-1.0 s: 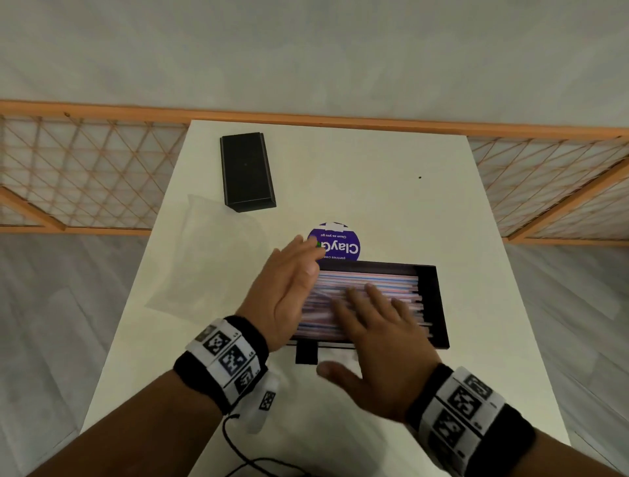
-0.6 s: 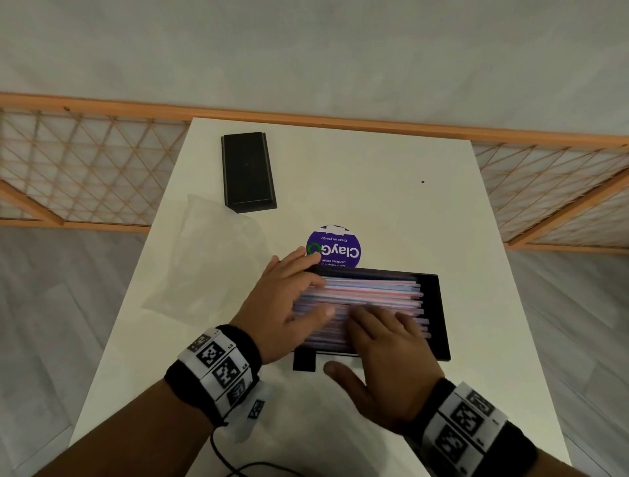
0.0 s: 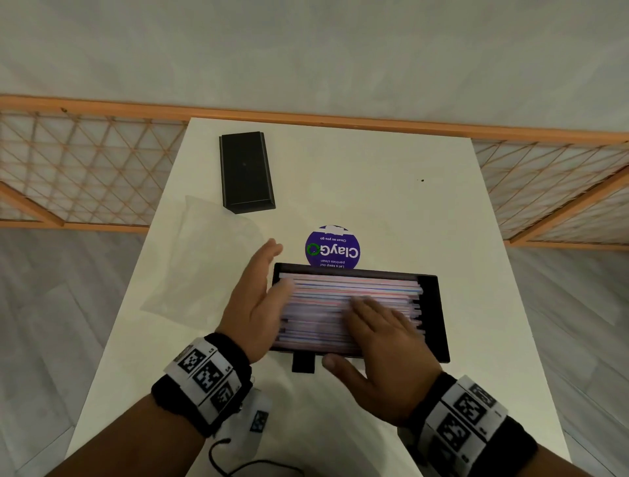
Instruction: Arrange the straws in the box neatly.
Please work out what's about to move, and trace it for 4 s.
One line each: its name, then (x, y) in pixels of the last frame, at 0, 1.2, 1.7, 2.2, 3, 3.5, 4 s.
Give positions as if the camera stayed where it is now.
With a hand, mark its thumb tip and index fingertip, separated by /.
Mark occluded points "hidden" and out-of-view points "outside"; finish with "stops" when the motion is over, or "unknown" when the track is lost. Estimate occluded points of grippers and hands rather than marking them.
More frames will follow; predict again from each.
black rectangular box: (360, 312) (352, 288) (349, 293) stops
bunch of pink and blue straws: (349, 313) (346, 288) (339, 290) (337, 291) (336, 290) (341, 291) (342, 291)
left hand: (290, 279)/(285, 245) (278, 232)/(304, 256) (245, 212)/(275, 237) (249, 220)/(279, 250) (304, 239)/(306, 270) (337, 260)/(328, 288) (333, 245)/(329, 279)
right hand: (327, 355)/(346, 319) (426, 288)/(420, 300) (348, 281)/(356, 291) (358, 269)/(359, 270) (344, 278)/(345, 286) (353, 274)/(356, 279) (354, 269)/(355, 277)

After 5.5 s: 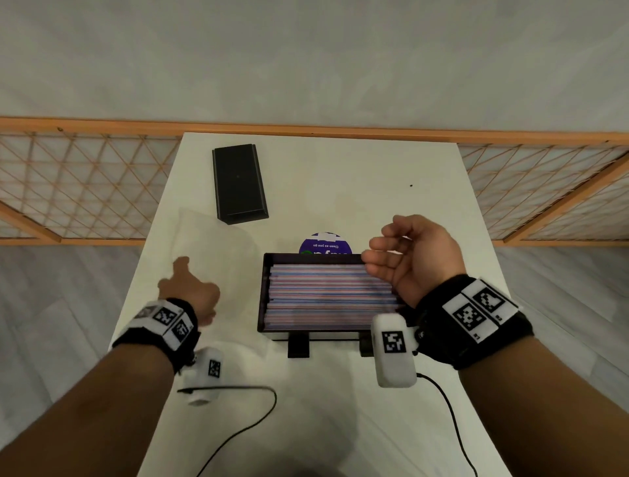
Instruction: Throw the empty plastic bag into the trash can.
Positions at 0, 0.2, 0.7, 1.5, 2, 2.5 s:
clear plastic bag: (204, 275) (213, 294) (286, 187) (360, 237) (247, 253) (249, 327)
left hand: (212, 290)/(188, 259) (239, 336)/(205, 289) (248, 214)/(262, 216) (352, 274)/(364, 200) (302, 274)/(277, 198) (314, 330)/(289, 247)
right hand: (393, 221)/(386, 233) (387, 220)/(381, 230) (311, 246)/(338, 153) (350, 238)/(354, 238) (267, 228)/(258, 255) (277, 293)/(262, 310)

